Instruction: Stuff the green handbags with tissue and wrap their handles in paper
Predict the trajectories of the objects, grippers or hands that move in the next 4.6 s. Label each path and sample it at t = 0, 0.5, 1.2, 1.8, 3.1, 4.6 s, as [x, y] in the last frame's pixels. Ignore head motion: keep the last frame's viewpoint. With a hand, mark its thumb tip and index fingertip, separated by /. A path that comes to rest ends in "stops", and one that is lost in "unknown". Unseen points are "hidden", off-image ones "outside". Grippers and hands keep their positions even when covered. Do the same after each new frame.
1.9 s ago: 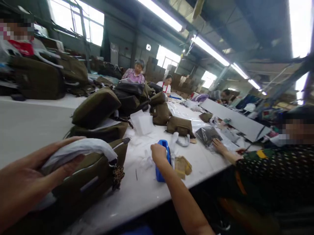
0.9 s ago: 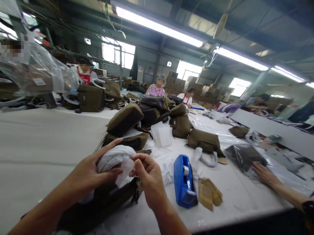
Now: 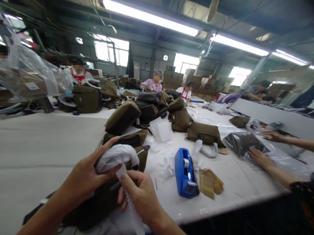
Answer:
green handbag with leopard charm: [101, 199] [104, 191] [101, 195] [99, 199] [101, 198] [97, 197]
serrated white paper strip: [130, 202] [120, 176] [127, 197] [129, 186] [117, 149] [112, 138]
left hand: [122, 164]/[114, 138] [116, 158]/[109, 138] [98, 162]/[111, 152] [104, 152]/[113, 156] [97, 146]/[98, 151] [99, 153]/[99, 132]
right hand: [119, 173]/[118, 191] [134, 180]/[127, 167] [110, 165]/[112, 187] [95, 166]/[100, 186] [106, 184]/[114, 169] [96, 153]/[101, 146]

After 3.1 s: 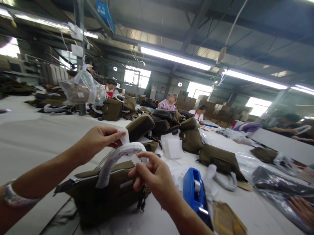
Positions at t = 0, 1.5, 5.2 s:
green handbag with leopard charm: [110, 194] [106, 196] [134, 181]
serrated white paper strip: [132, 151] [129, 142] [120, 173]
left hand: [130, 133]/[125, 141] [134, 135]/[132, 125] unknown
right hand: [134, 160]/[135, 157] [130, 137]/[133, 134] [169, 196]/[165, 198]

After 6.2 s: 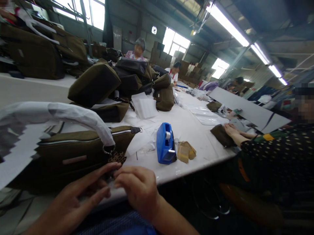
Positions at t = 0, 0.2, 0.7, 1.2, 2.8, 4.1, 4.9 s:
green handbag with leopard charm: [69, 160] [69, 160] [69, 160] [69, 160] [32, 179] [44, 164] [44, 164]
thin dark tie: hidden [122, 180] [111, 186] [112, 167] [111, 133] [106, 176] [108, 175]
left hand: [107, 190]/[114, 167] [117, 197]/[126, 191] [112, 191]/[104, 205] [111, 167]/[103, 156] [105, 132]/[109, 121] [101, 160]/[99, 152] [102, 162]/[101, 153]
right hand: [119, 178]/[111, 182] [128, 177]/[121, 183] [115, 190]/[105, 188] [115, 170]/[110, 170] [111, 138]/[106, 143] [105, 179]/[100, 184] [111, 176]/[105, 176]

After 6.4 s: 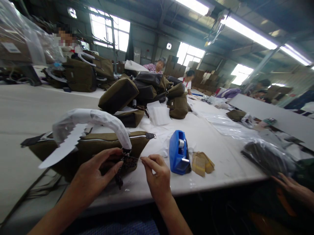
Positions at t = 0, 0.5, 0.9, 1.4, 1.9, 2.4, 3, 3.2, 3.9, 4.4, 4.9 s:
thin dark tie: [136, 158] [135, 157] [134, 158] [132, 155] [134, 157] [136, 159] [134, 162] [133, 163] [131, 163] hidden hidden
left hand: [124, 162]/[121, 152] [123, 162]/[121, 153] [123, 162]/[123, 153] [122, 157]/[120, 154] [110, 154]/[107, 149] [131, 163]/[134, 154] [132, 164]/[133, 158] [131, 164]/[132, 157] [131, 163]/[130, 158] [115, 163]/[113, 155] [121, 164]/[117, 150]
right hand: [145, 161]/[139, 159] [145, 160]/[139, 158] [145, 159]/[138, 158] [139, 158]/[133, 156] [148, 162]/[147, 161] [139, 163]/[138, 160] [132, 165]/[136, 162] [132, 165]/[136, 163] [134, 164]/[131, 165] [138, 162]/[138, 156] [138, 164]/[140, 156]

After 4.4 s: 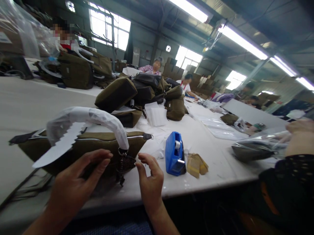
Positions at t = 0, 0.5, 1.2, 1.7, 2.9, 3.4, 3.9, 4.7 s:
green handbag with leopard charm: [81, 150] [81, 150] [101, 149] [93, 148] [89, 160] [88, 162] [85, 162] [83, 162]
white tissue sheet: hidden [158, 142] [158, 142] [157, 148] [130, 198] [127, 199] [127, 196] [122, 201]
left hand: [112, 163]/[110, 155] [117, 164]/[113, 150] [118, 162]/[122, 170] [116, 161]/[120, 170] [116, 164]/[116, 159] [116, 162]/[115, 155] [118, 163]/[117, 154] [121, 171]/[114, 159]
right hand: [135, 163]/[135, 157] [135, 165]/[137, 157] [151, 156]/[147, 142] [167, 145]/[163, 143] [152, 233]/[138, 191] [128, 225]/[123, 225] [132, 202]/[130, 190] [131, 194]/[127, 185]

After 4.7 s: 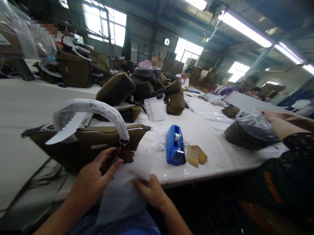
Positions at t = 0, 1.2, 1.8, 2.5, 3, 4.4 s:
white tissue sheet: [125, 186] [127, 169] [130, 178] [123, 177] [122, 170] [122, 177]
left hand: [122, 159]/[116, 150] [115, 159]/[117, 151] [121, 158]/[123, 159] [121, 162]/[123, 168] [127, 163]/[126, 177] [122, 164]/[124, 165]
right hand: [132, 179]/[129, 173] [128, 165]/[126, 164] [135, 170]/[131, 172] [127, 175]/[124, 169] [123, 161]/[123, 162] [146, 157]/[135, 160]

